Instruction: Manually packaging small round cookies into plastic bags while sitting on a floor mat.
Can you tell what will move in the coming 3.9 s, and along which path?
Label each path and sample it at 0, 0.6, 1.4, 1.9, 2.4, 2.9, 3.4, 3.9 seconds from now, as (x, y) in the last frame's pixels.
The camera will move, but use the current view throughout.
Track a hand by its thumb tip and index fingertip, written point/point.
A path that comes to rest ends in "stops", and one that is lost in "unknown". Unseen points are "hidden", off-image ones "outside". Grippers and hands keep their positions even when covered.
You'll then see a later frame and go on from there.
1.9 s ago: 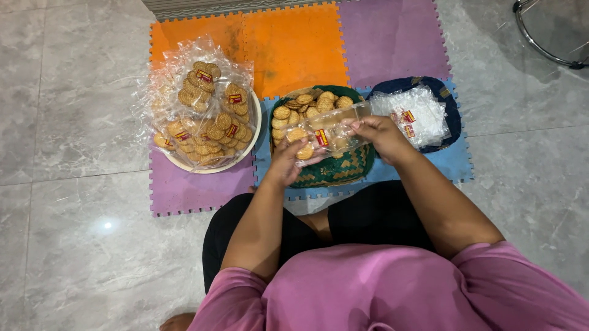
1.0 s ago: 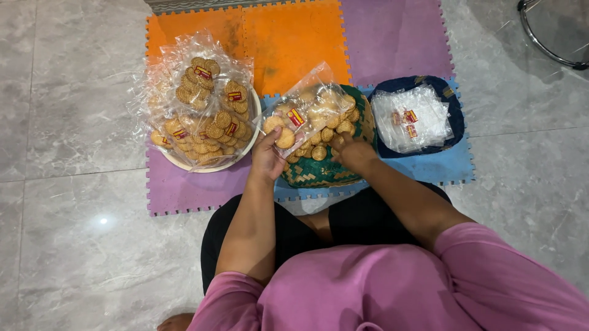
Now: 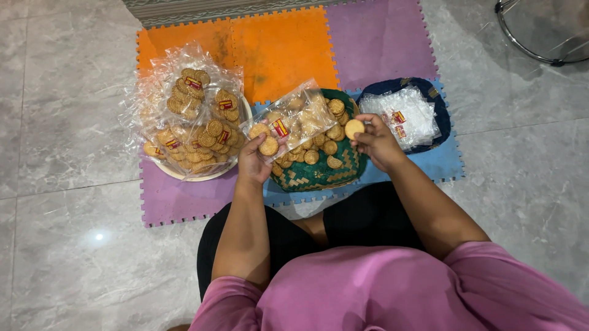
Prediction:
clear plastic bag with red label: (287, 122) (298, 130) (315, 141) (317, 148) (322, 149) (320, 149) (311, 141) (291, 123)
round cookie: (354, 130) (357, 116) (322, 145) (314, 149) (314, 144) (312, 143) (298, 139) (273, 127)
left hand: (263, 136)/(266, 124) (269, 139)/(274, 126) (287, 148)/(288, 136) (300, 150)/(297, 139) (311, 155)/(307, 143) (306, 148)/(303, 139) (296, 146)/(295, 143) (270, 134)/(271, 134)
right hand: (356, 135)/(357, 117) (363, 118)/(368, 105) (331, 152)/(327, 133) (321, 163)/(323, 153) (326, 156)/(327, 142) (326, 155)/(327, 143) (323, 145)/(314, 134) (333, 147)/(331, 142)

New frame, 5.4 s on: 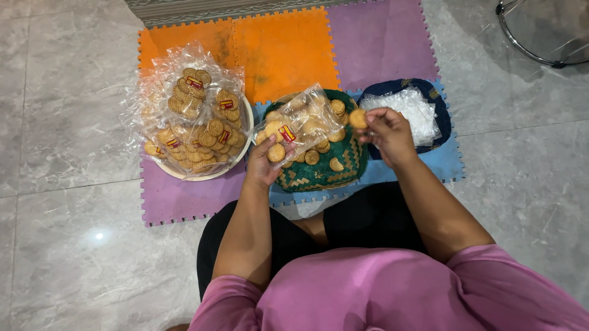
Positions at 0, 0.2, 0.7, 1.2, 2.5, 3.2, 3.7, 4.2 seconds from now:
clear plastic bag with red label: (295, 125) (300, 130) (306, 135) (307, 138) (299, 131) (266, 114) (276, 116) (281, 118)
round cookie: (275, 131) (280, 131) (286, 134) (291, 135) (281, 130) hidden hidden hidden
round cookie: (359, 119) (354, 107) (330, 132) (317, 144) (291, 148) (265, 137) (274, 140) (273, 140)
left hand: (272, 137)/(277, 135) (275, 141)/(280, 139) (282, 142)/(283, 136) (289, 141)/(290, 135) (280, 144)/(278, 136) (250, 134)/(253, 126) (259, 138)/(262, 130) (259, 136)/(263, 129)
right hand: (369, 117)/(368, 112) (361, 107)/(370, 97) (338, 123)/(329, 118) (325, 146)/(319, 131) (320, 135)/(308, 123) (280, 174)/(280, 162) (287, 176)/(292, 178) (361, 135)/(359, 135)

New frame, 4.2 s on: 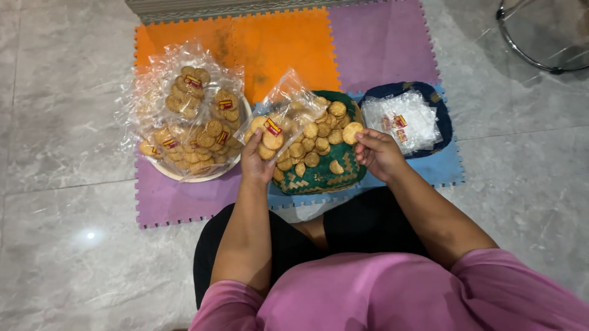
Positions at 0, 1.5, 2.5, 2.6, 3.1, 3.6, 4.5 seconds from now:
clear plastic bag with red label: (281, 117) (315, 142) (323, 145) (323, 148) (318, 151) (284, 128) (304, 141)
round cookie: (272, 139) (304, 155) hidden hidden hidden hidden hidden
round cookie: (352, 133) (320, 141) (326, 137) (325, 142) (309, 150) (275, 132) (294, 143)
left hand: (258, 134)/(262, 127) (299, 147)/(295, 139) (303, 147)/(310, 142) (274, 133)/(305, 142) (314, 165)/(314, 154) (283, 141)/(280, 132) (299, 157)/(297, 147)
right hand: (360, 135)/(358, 135) (334, 151)/(330, 129) (339, 142)/(339, 128) (341, 145)/(337, 132) (327, 144)/(318, 141) (318, 138)/(314, 138) (343, 111)/(346, 101)

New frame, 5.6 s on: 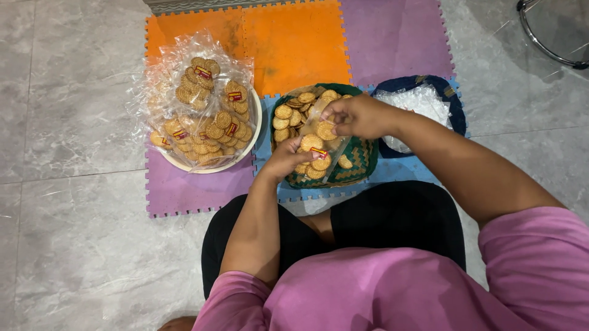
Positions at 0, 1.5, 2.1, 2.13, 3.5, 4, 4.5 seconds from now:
clear plastic bag with red label: (320, 141) (312, 141) (317, 144) (317, 145) (327, 159) stops
round cookie: (312, 143) (302, 142) (307, 144) (307, 145) (314, 158) (316, 160) hidden
round cookie: (327, 130) (317, 147) (322, 148) (323, 149) (327, 169) stops
round cookie: hidden hidden hidden hidden (347, 122) (351, 129) (332, 154)
left hand: (318, 159)/(317, 148) (311, 150)/(314, 132) (316, 157)/(316, 136) (317, 157)/(317, 136) (325, 170)/(330, 152) stops
right hand: (335, 135)/(326, 120) (325, 120)/(320, 111) (334, 145)/(334, 139) (335, 148)/(335, 143) (355, 123)/(355, 112) (353, 136)/(352, 115) (341, 158)/(337, 145)

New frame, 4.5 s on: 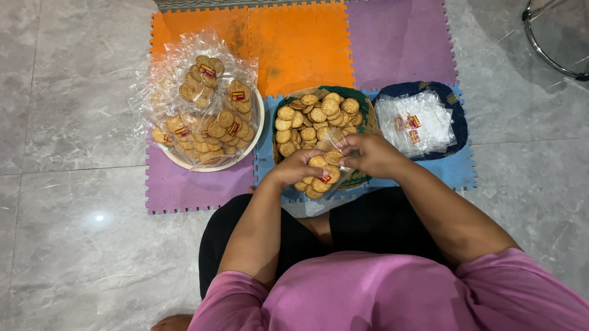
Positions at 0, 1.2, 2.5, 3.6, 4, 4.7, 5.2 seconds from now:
clear plastic bag with red label: (327, 166) (328, 171) (314, 163) (320, 172) stops
round cookie: (330, 175) (336, 175) (319, 169) hidden hidden hidden hidden
round cookie: (334, 159) (323, 157) (309, 150) (318, 162) (319, 163) (316, 159) (317, 158)
round cookie: hidden hidden hidden (339, 156) (334, 168) stops
left hand: (325, 176)/(329, 159) (330, 166)/(332, 158) (318, 161)/(318, 145) (325, 176)/(328, 161) (328, 181)/(331, 163) (323, 172)/(326, 157) (324, 172)/(325, 152)
right hand: (342, 164)/(339, 150) (340, 148)/(335, 147) (343, 164)/(344, 162) (344, 154)/(342, 148) (340, 167)/(338, 161) (333, 169)/(334, 162) (334, 161)/(335, 155)

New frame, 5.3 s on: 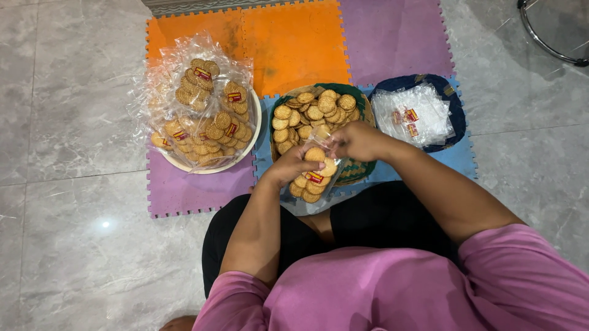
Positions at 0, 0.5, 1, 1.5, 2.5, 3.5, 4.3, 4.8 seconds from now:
clear plastic bag with red label: (316, 170) (316, 171) (314, 169) (329, 172) (322, 170) (144, 149) (188, 142) (193, 134)
left hand: (322, 170)/(322, 154) (323, 167)/(322, 154) (325, 160)/(324, 154) (327, 150)/(326, 150) (309, 153)/(309, 151) (120, 142)/(123, 138) (181, 151)/(163, 142) (203, 202)/(200, 195)
right hand: (334, 159)/(333, 155) (332, 157)/(321, 142) (332, 153)/(335, 147) (333, 152)/(344, 121) (343, 143)/(347, 134) (344, 148)/(343, 148) (339, 158)/(338, 154) (389, 115)/(404, 104)

